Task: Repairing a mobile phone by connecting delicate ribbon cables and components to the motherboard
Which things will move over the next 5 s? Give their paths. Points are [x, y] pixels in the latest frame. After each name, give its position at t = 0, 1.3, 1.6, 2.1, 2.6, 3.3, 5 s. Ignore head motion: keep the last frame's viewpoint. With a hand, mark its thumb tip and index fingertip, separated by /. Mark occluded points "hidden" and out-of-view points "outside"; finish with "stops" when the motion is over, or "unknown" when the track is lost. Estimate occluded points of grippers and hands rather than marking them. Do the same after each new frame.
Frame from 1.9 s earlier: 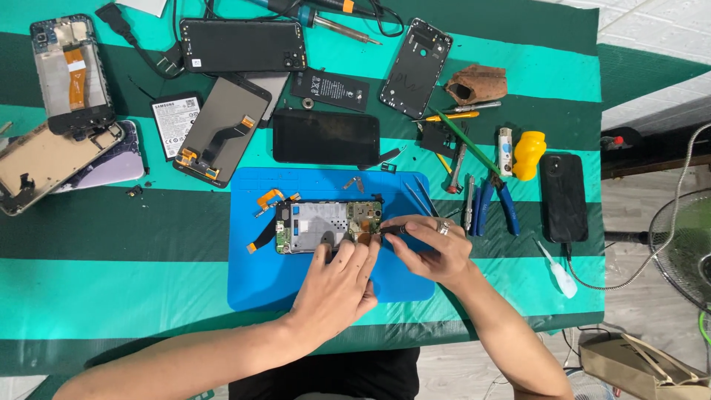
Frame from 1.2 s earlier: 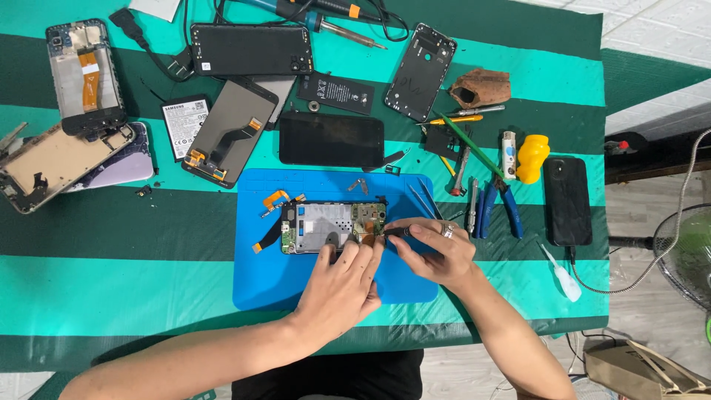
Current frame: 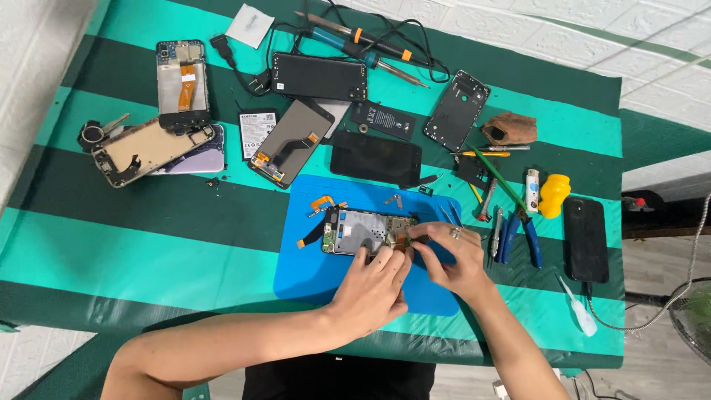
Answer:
black precision screwdriver: [418, 240] [424, 237] [424, 241] [424, 240] [421, 238] [461, 218] [440, 261]
left hand: [403, 295]/[403, 253] [401, 296]/[404, 249] [401, 297]/[402, 250] [401, 297]/[400, 253] [402, 297]/[398, 258] [399, 290]/[406, 252] [349, 216]/[352, 216]
right hand: [415, 246]/[425, 228] [413, 246]/[429, 225] [415, 248]/[424, 231] [403, 249]/[425, 226] [408, 249]/[424, 227] [447, 231]/[462, 196] unknown

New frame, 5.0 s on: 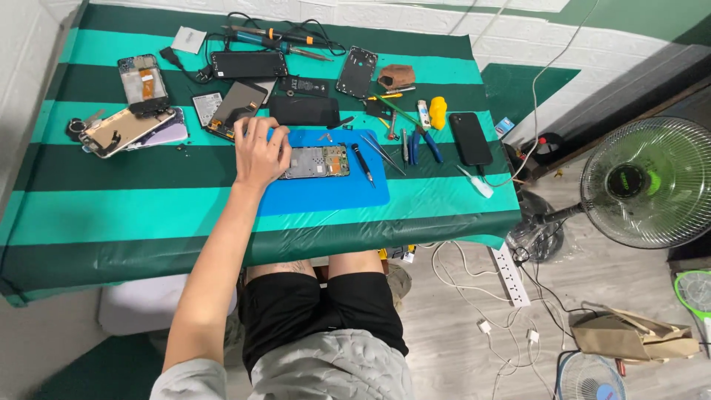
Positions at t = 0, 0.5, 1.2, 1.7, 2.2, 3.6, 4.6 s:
silver phone battery with yellow edges: hidden hidden [467, 166] [347, 104] [327, 106] [330, 103] [338, 133]
left hand: [283, 132]/[286, 132] [274, 128]/[274, 129] [312, 133]/[314, 129] [334, 102]/[331, 110] [316, 103]/[314, 114] [322, 117]/[315, 90] [329, 123]/[327, 106]

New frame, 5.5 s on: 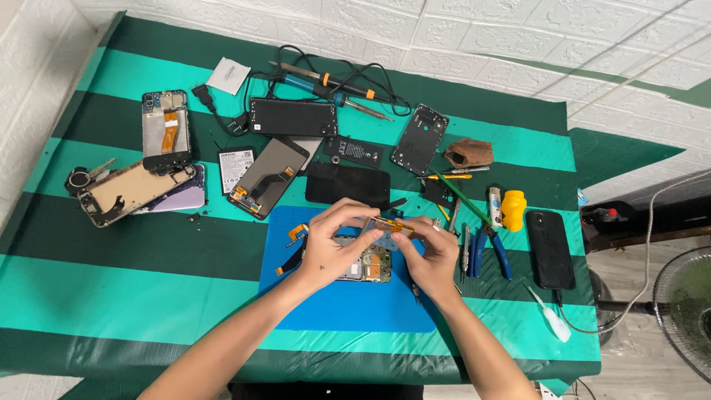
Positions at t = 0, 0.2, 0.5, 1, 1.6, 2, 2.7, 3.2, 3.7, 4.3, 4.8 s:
silver phone battery with yellow edges: [387, 231] [387, 227] [385, 221] [390, 226] [389, 229] [386, 225] [391, 217] [391, 215] [450, 182] [456, 184] [439, 175]
left hand: [379, 231]/[380, 213] [378, 229]/[378, 211] [377, 230]/[384, 237] [382, 250]/[387, 254] [380, 243]/[383, 251] [364, 225]/[382, 229] [380, 226]/[379, 207] [371, 222]/[376, 200] [321, 194]/[319, 181] [348, 212]/[331, 187] [366, 228]/[363, 199]
right hand: [394, 233]/[397, 222] [391, 232]/[394, 222] [400, 225]/[400, 227] [408, 221]/[405, 223] [411, 225]/[407, 231] [407, 223]/[402, 229] [400, 221]/[404, 211] [408, 217]/[406, 211] [462, 191]/[474, 189] [466, 193]/[462, 184] [430, 197]/[447, 172]

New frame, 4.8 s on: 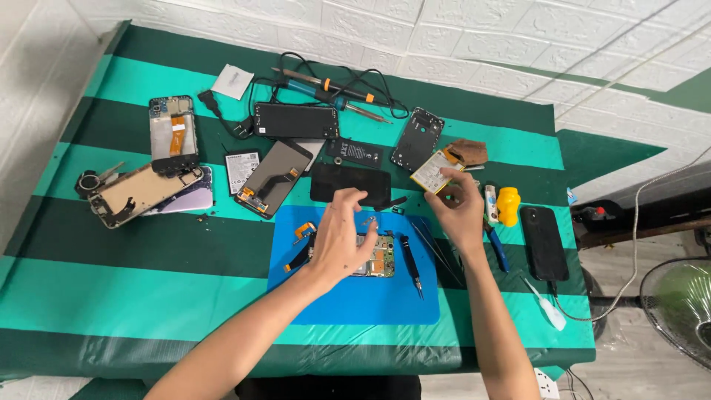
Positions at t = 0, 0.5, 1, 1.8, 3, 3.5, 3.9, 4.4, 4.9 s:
black precision screwdriver: [411, 264] [411, 264] [411, 264] [410, 256] [437, 204] [427, 210] [446, 210] [413, 236] [404, 239]
silver phone battery with yellow edges: [437, 172] [417, 150] stops
left hand: [370, 223]/[366, 196] [377, 228]/[377, 203] [372, 239]/[380, 226] [369, 282]/[385, 237] [365, 282]/[375, 238] [365, 283]/[379, 237] [374, 290]/[383, 234] [365, 289]/[375, 229] [363, 290]/[377, 229]
right hand: [429, 194]/[444, 169] [423, 162]/[426, 139] [425, 172]/[430, 151] [405, 261]/[397, 234] [428, 213]/[458, 179] [423, 213]/[445, 187] [435, 214]/[462, 192] [407, 235]/[394, 224] [401, 237]/[392, 230]

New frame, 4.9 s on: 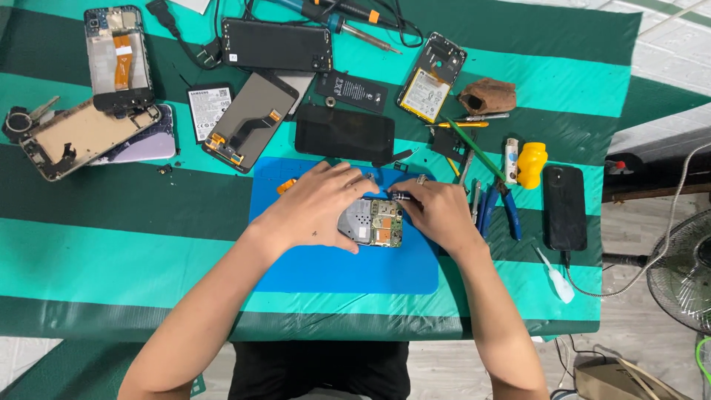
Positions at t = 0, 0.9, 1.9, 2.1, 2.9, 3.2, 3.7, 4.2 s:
black precision screwdriver: [405, 199] [421, 196] [402, 215] [401, 215] [400, 219] hidden hidden hidden
left hand: [355, 255]/[374, 187] [348, 254]/[370, 192] [367, 250]/[372, 213] [369, 251]/[363, 222] [367, 248]/[366, 229] [368, 249]/[365, 227] [370, 249]/[363, 223] [369, 248]/[371, 220]
right hand: [402, 196]/[393, 187] [400, 196]/[396, 187] [397, 211]/[405, 204] [393, 211]/[406, 207] [391, 217]/[404, 210] [379, 223]/[385, 223] [383, 220]/[385, 217] [396, 217]/[389, 212]

